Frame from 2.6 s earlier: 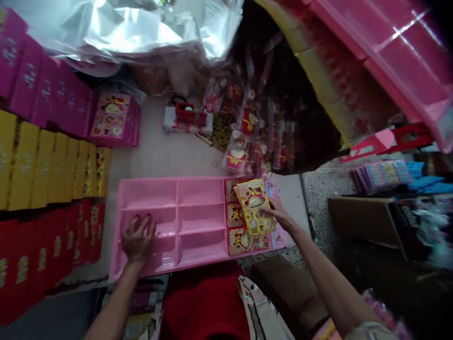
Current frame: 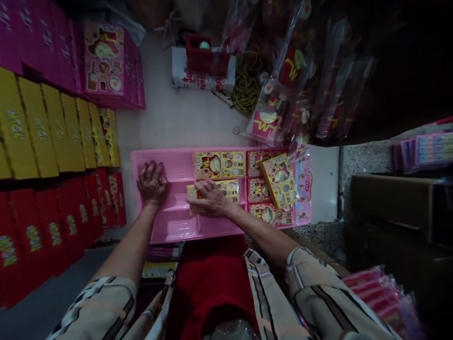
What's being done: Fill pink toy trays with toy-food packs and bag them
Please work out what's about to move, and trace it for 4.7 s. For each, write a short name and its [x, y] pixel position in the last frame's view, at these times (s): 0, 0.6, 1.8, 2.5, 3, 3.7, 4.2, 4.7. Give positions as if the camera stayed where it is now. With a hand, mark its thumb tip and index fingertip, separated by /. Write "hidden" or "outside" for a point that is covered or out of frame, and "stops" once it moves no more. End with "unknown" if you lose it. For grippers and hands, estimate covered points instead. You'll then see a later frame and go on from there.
yellow toy-food box: [280, 180] [280, 180] [224, 219] [217, 223] stops
pink toy-food box: [104, 59] [104, 59] [104, 59] [104, 59] [132, 99] [236, 167] [154, 168] [174, 167]
left hand: [164, 176]/[162, 164] [164, 177]/[162, 164] [163, 177]/[162, 165] [161, 178]/[160, 165] [162, 177]/[161, 165] [157, 186]/[153, 175] [147, 193]/[146, 190] [147, 192]/[143, 184]
right hand: [197, 209]/[187, 198] [207, 188]/[213, 165] [196, 226]/[191, 218] [108, 73]/[130, 83] [136, 111]/[146, 112] [219, 178]/[226, 151] [131, 193]/[115, 174] [135, 170]/[132, 156]

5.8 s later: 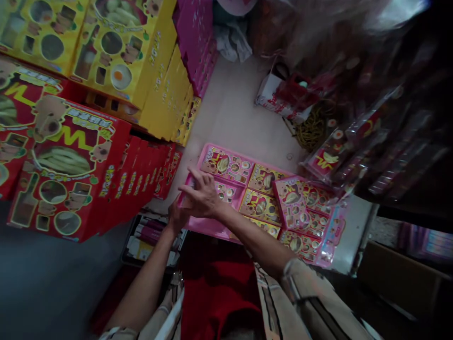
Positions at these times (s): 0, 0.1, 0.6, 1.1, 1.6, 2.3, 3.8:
pink toy-food box: [214, 192] [214, 191] [223, 193] stops
pink toy-food box: [292, 203] [292, 203] [292, 203] [288, 197] [203, 219] [217, 220] [225, 221]
left hand: [191, 202]/[190, 196] [191, 202]/[190, 196] [190, 202]/[191, 195] [187, 212]/[185, 214] unknown
right hand: [187, 206]/[185, 185] [182, 205]/[181, 187] [191, 186]/[190, 174] [270, 183]/[297, 171] [176, 243]/[172, 220] [189, 211]/[190, 200] [276, 203]/[289, 193]

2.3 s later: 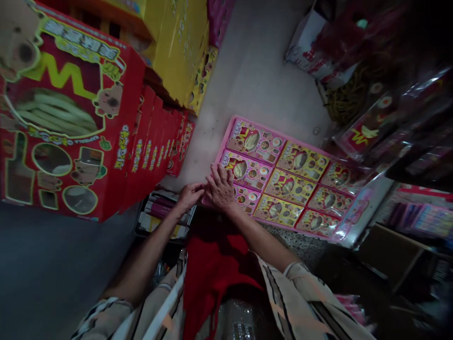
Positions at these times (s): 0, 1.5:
pink toy-food box: [234, 197] [244, 199]
left hand: [206, 191]/[207, 192] [299, 111]/[295, 107]
right hand: [205, 188]/[204, 177] [297, 182]/[314, 171]

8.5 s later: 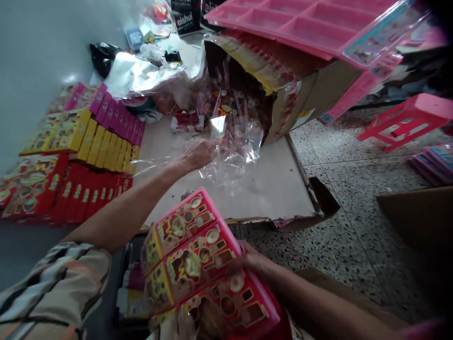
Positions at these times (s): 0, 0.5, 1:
pink compartment tray: [195, 274] [195, 255] [203, 244]
yellow toy-food box: [151, 249] [159, 232] hidden
yellow toy-food box: [159, 287] [165, 261] [179, 251]
yellow toy-food box: [160, 318] [169, 288] [188, 277]
pink toy-food box: [139, 254] [148, 242] [148, 231]
pink toy-food box: [139, 287] [150, 266] [151, 262]
pink toy-food box: [142, 321] [153, 294] [154, 287]
clear plastic bag: [209, 153] [205, 170] [196, 178]
left hand: [220, 155]/[218, 149] [214, 171]/[213, 165] [192, 218]/[202, 206]
right hand: [229, 272]/[219, 258] [223, 257]/[213, 246] [246, 236]/[234, 226]

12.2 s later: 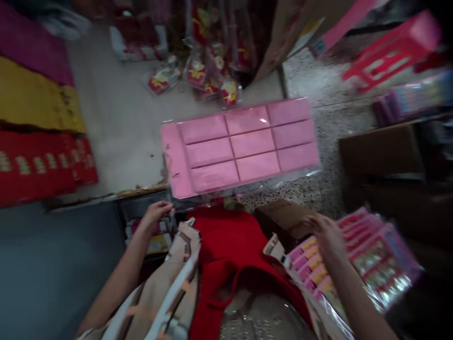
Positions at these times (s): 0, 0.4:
thin clear adhesive backing strip: [200, 206] [180, 210]
right hand: [307, 211]/[305, 217] [191, 214]/[189, 214]

